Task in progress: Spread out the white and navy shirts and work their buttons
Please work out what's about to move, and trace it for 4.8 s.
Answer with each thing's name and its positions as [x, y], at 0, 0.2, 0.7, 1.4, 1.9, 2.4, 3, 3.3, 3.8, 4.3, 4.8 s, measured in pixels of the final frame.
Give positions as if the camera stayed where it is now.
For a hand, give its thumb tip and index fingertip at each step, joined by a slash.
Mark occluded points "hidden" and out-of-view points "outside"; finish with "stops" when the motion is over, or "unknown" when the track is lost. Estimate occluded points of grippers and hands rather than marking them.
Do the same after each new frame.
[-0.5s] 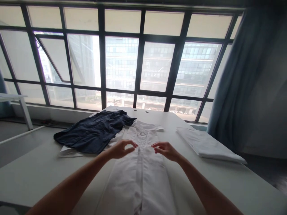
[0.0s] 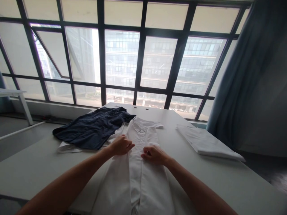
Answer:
left hand: [134, 145]/[127, 150] [118, 142]/[110, 144] [130, 162]/[134, 154] [79, 111]/[79, 109] [133, 156]/[135, 157] [136, 154]/[139, 156] [138, 148]/[138, 149] [139, 149]/[138, 150] [138, 149]/[138, 152] [132, 153]/[130, 157] [140, 159]/[133, 164]
right hand: [142, 155]/[146, 156] [157, 150]/[162, 153] [144, 156]/[136, 145] [179, 129]/[179, 125] [135, 159]/[139, 157] [139, 155]/[141, 158] [141, 147]/[140, 149] [142, 148]/[142, 151] [141, 151]/[142, 153] [152, 158]/[155, 159] [139, 151]/[141, 153]

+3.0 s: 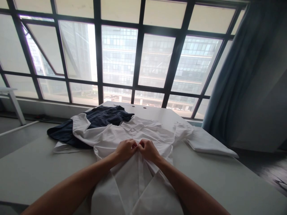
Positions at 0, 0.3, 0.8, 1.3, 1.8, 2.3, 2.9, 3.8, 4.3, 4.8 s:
white button-up shirt: [137, 165] [138, 166] [138, 165] [141, 167] [139, 168] [139, 167] [138, 166] [142, 170] stops
left hand: [137, 147]/[136, 148] [137, 148]/[137, 149] [137, 148]/[137, 151] [131, 152]/[129, 156] [139, 158]/[132, 163] [139, 145]/[137, 149] [137, 147]/[137, 147] [138, 148]/[137, 150] [137, 149]/[130, 156] [133, 135]/[131, 139]
right hand: [140, 146]/[139, 148] [141, 147]/[141, 150] [140, 149]/[141, 152] [151, 156]/[154, 158] [138, 150]/[140, 152] [138, 145]/[138, 147] [138, 146]/[138, 147] [145, 142]/[148, 146] [144, 137]/[145, 136] [145, 141]/[148, 145]

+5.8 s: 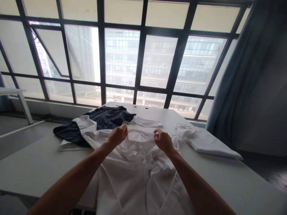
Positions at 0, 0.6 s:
left hand: [126, 131]/[126, 132] [127, 131]/[130, 126]
right hand: [157, 135]/[154, 133] [147, 134]/[146, 133]

